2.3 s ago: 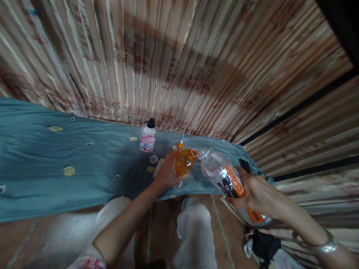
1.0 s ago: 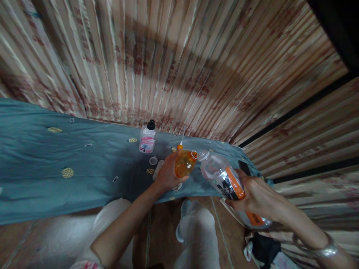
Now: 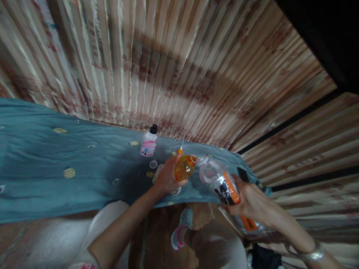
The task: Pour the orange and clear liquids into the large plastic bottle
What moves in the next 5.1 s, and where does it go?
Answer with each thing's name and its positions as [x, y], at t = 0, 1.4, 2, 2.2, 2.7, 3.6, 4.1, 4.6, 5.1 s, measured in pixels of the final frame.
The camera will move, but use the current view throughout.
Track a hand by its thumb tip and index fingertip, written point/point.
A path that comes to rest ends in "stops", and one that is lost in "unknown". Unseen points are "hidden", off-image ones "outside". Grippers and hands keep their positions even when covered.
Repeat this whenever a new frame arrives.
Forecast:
small translucent orange bottle: [185, 168] [178, 160] [180, 162] [181, 162] stops
large clear plastic bottle with orange label: [226, 190] [217, 181] [219, 182] [221, 181] [222, 182] stops
left hand: [185, 181]/[183, 156] [181, 173]/[178, 154] [180, 175]/[180, 153] [181, 175]/[181, 153] [181, 177]/[181, 153] stops
right hand: [224, 203]/[226, 189] [213, 195]/[219, 182] [215, 196]/[222, 184] [217, 196]/[223, 184] [220, 197]/[224, 183] [220, 195]/[223, 183] [222, 196]/[229, 184] stops

